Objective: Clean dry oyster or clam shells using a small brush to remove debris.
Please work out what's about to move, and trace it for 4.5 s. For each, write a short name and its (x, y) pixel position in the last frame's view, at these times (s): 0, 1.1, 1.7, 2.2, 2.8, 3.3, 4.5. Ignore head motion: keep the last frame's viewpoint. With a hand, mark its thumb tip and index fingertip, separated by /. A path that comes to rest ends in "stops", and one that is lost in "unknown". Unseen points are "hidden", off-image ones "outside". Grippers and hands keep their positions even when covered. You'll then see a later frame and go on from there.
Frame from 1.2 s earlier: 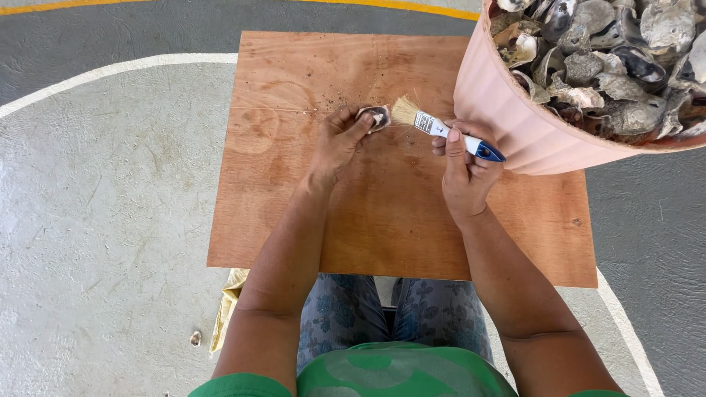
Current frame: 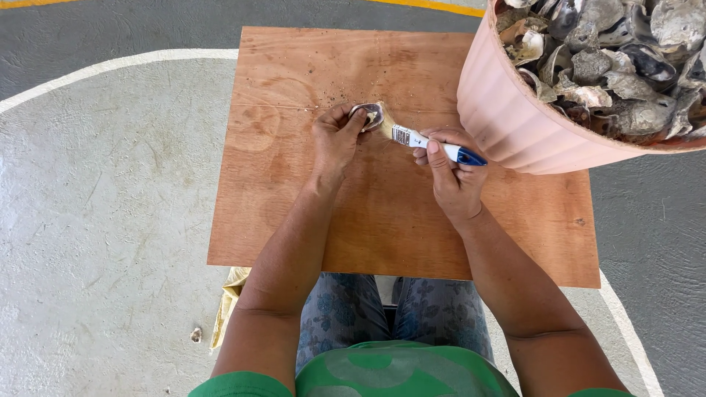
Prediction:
small oyster shell: (368, 116) (372, 128) (374, 131) (366, 129) (367, 130) (373, 131) (383, 143)
white and blue paintbrush: (428, 143) (444, 133) (440, 138) (444, 141) (444, 140) (452, 131) (435, 142)
left hand: (362, 110)/(366, 109) (368, 121)/(373, 115) (370, 125)/(375, 121) (363, 122)/(368, 120) (364, 122)/(368, 119) (368, 125)/(375, 116) (368, 139)/(379, 100)
right hand: (432, 145)/(431, 137) (455, 128)/(449, 128) (453, 127)/(444, 131) (459, 130)/(450, 133) (459, 130)/(449, 134) (467, 127)/(458, 126) (438, 136)/(438, 138)

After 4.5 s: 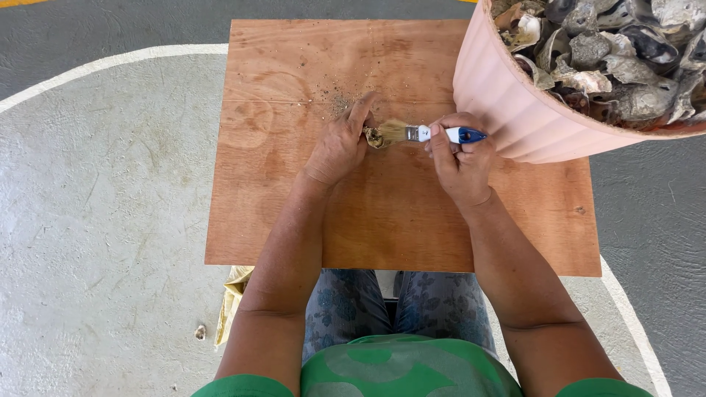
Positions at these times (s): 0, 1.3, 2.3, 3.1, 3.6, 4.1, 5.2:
white and blue paintbrush: (431, 133) (437, 141) (427, 148) (439, 136) (426, 146) (425, 144) (431, 126)
left hand: (363, 132)/(374, 91) (363, 127)/(376, 87) (363, 127)/(373, 87) (365, 131)/(373, 87) (363, 132)/(374, 86) (365, 136)/(379, 98) (354, 128)/(371, 108)
right hand: (434, 126)/(435, 129) (444, 131)/(438, 135) (432, 141)/(428, 141) (445, 130)/(439, 133) (438, 130)/(429, 137) (443, 125)/(433, 134) (443, 118)/(434, 119)

